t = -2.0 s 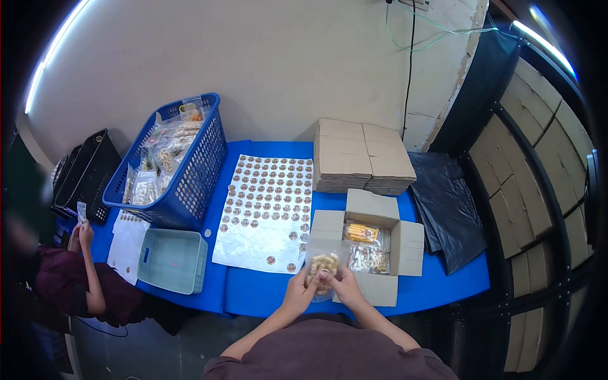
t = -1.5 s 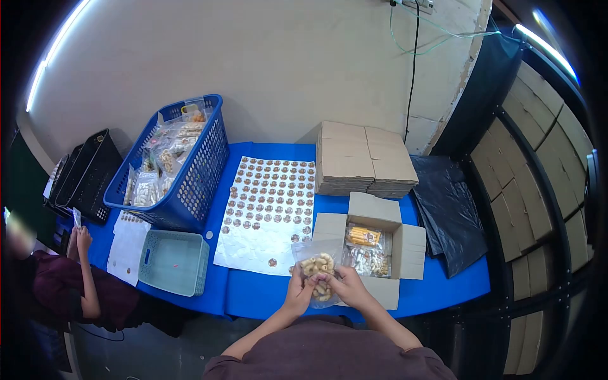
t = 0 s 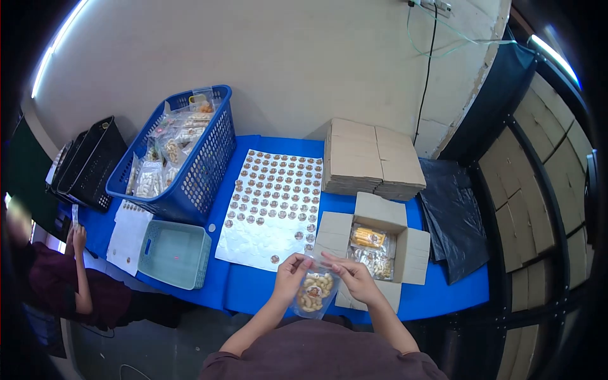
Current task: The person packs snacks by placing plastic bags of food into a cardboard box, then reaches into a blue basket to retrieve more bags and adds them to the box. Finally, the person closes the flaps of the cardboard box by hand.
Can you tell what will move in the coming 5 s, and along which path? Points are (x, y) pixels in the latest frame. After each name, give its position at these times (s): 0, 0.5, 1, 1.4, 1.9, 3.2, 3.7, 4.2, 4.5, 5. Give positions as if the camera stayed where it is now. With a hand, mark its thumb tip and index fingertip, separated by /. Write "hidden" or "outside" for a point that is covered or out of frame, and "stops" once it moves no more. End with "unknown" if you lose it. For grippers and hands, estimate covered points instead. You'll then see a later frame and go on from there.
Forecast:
clear bag of curved beige snacks: (315, 287) (319, 267) (325, 271) (344, 261) (329, 280) (321, 288) (335, 262) (346, 272) (340, 280) (359, 264)
left hand: (310, 263)/(312, 260) (322, 281)/(322, 261) (315, 272)/(320, 269) (314, 267)/(318, 252) (329, 283)/(332, 272) (313, 270)/(315, 263) (339, 285)/(334, 257) (335, 283)/(336, 281) (332, 278)/(336, 257) (340, 293)/(350, 274)
right hand: (336, 267)/(326, 264) (323, 271)/(324, 251) (335, 263)/(333, 262) (359, 259)/(353, 258) (331, 274)/(333, 265) (341, 270)/(331, 269) (343, 266)/(336, 253) (341, 279)/(347, 268) (350, 272)/(347, 271) (386, 252)/(378, 247)

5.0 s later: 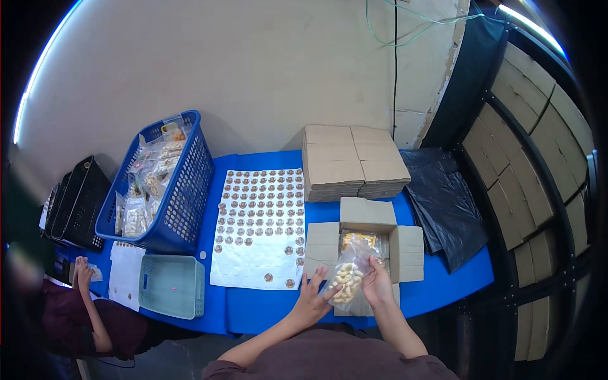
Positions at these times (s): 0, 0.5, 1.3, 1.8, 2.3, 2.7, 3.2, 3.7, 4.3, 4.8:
clear bag of curved beige snacks: (350, 274) (348, 255) (355, 259) (352, 261) (356, 260) (349, 266) stops
clear bag of small pale snacks: hidden hidden hidden (155, 207) (121, 170) (287, 224) (115, 179) (117, 213) stops
left hand: (335, 304)/(341, 286) (305, 274)/(292, 255) (140, 193)/(129, 189) (157, 218)/(154, 221) (114, 198)/(110, 193) (266, 241)/(267, 238) (107, 210)/(106, 207) (112, 204)/(109, 199) (148, 222)/(144, 230) (131, 216)/(127, 218)
right hand: (376, 257)/(367, 253) (362, 260)/(365, 249) (358, 271)/(356, 266) (359, 271)/(357, 266) (361, 269)/(359, 265) (347, 272)/(346, 267) (342, 278)/(341, 274) (341, 279)/(342, 276) (342, 273)/(344, 276) (340, 272)/(343, 279)

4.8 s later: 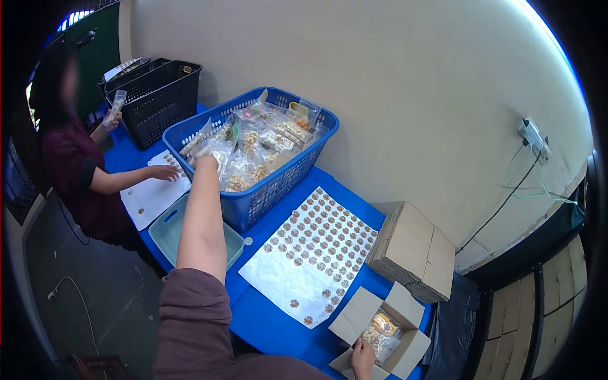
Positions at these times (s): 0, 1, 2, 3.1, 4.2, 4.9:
clear bag of white stick snacks: (215, 155) (360, 342) (277, 317) (310, 335) (342, 342) (342, 340)
open cardboard box: (383, 335) (383, 335) (371, 342) (379, 324) stops
left hand: (216, 157)/(207, 154) (343, 350)/(351, 329) (277, 313)/(282, 312) (319, 347)/(317, 324) (341, 345)/(342, 335) (341, 342)/(342, 335)
right hand: (360, 340)/(356, 345) (371, 352)/(376, 338) (330, 373)/(348, 354) (339, 346)/(362, 327) (349, 349)/(347, 339) (349, 347)/(347, 337)

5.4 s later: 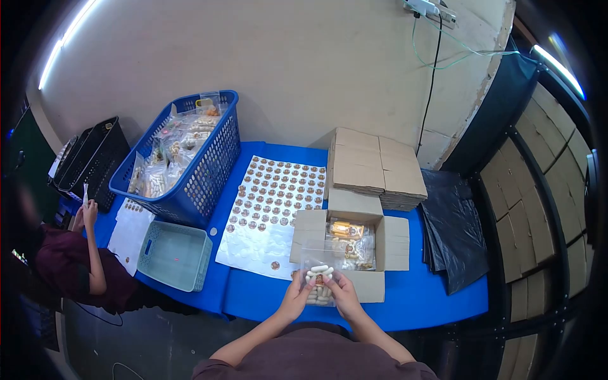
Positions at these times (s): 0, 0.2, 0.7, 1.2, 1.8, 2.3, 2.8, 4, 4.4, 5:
clear bag of white stick snacks: (320, 277) (321, 279) (316, 284) (323, 283) (319, 273) (319, 290) (317, 273) (320, 273) (327, 284) (296, 268)
left hand: (311, 280)/(313, 271) (310, 279)/(314, 272) (304, 280)/(308, 274) (319, 298)/(319, 281) (298, 277)/(296, 259) (315, 285)/(320, 281) (315, 282)/(308, 254) (315, 289)/(315, 273) (302, 280)/(308, 268) (298, 271)/(294, 258)
right hand: (325, 278)/(320, 270) (320, 283)/(321, 272) (315, 285)/(316, 273) (337, 269)/(326, 273) (342, 268)/(331, 258) (327, 278)/(327, 265) (323, 276)/(319, 259) (319, 278)/(325, 257) (332, 274)/(332, 268) (313, 274)/(315, 252)

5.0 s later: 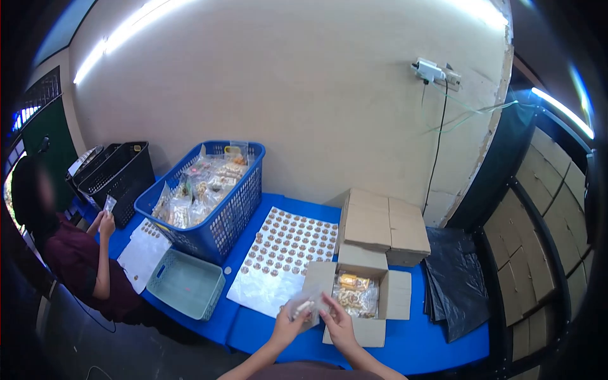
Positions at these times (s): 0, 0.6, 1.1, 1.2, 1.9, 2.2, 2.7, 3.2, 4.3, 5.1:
clear bag of white stick snacks: (306, 308) (328, 322) (316, 315) (323, 319) (323, 326) (318, 315) (331, 319) (343, 313) (332, 306) (317, 308)
left hand: (308, 311)/(305, 300) (326, 340)/(329, 323) (306, 309)/(305, 302) (304, 304)/(300, 294) (319, 318)/(321, 309) (307, 310)/(316, 309) (331, 324)/(330, 304) (329, 327)/(329, 307) (317, 307)/(307, 280) (324, 310)/(322, 295)
right hand: (322, 313)/(325, 295) (336, 311)/(334, 305) (333, 311)/(325, 304) (342, 307)/(339, 297) (325, 311)/(326, 301) (333, 310)/(324, 308) (329, 308)/(343, 290) (366, 297)/(353, 294) (354, 318)/(352, 318) (331, 321)/(324, 316)

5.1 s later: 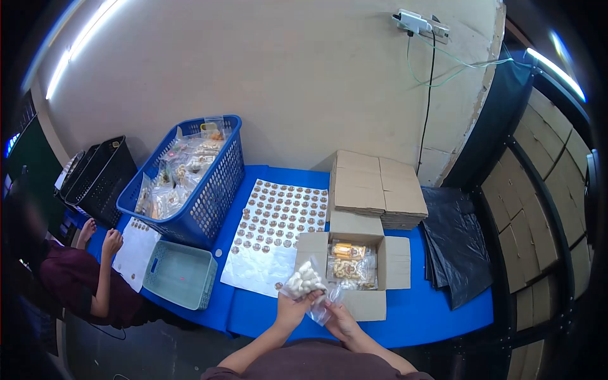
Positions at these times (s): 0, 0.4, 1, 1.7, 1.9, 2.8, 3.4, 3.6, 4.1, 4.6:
clear bag of white stick snacks: (310, 288) (344, 266) (354, 273) stops
clear bag of white stick snacks: hidden hidden (169, 202) (165, 199) (165, 199) (183, 183) stops
clear bag of orange snacks: hidden hidden hidden hidden hidden hidden hidden hidden (161, 193) (207, 193)
left hand: (316, 291)/(312, 275) (313, 288)/(308, 267) (259, 272)/(273, 269) (154, 192)/(155, 192) (172, 205)/(163, 206) (167, 202)/(156, 206) (165, 214)/(156, 219) (167, 214)/(158, 218) (165, 206)/(163, 210) (194, 217)/(185, 199)
right hand: (326, 302)/(318, 295) (364, 272)/(361, 265) (379, 271)/(388, 256) (356, 287)/(358, 288) (359, 284)/(360, 288) (360, 284)/(363, 289) (358, 282)/(360, 283) (360, 283)/(362, 288) stops

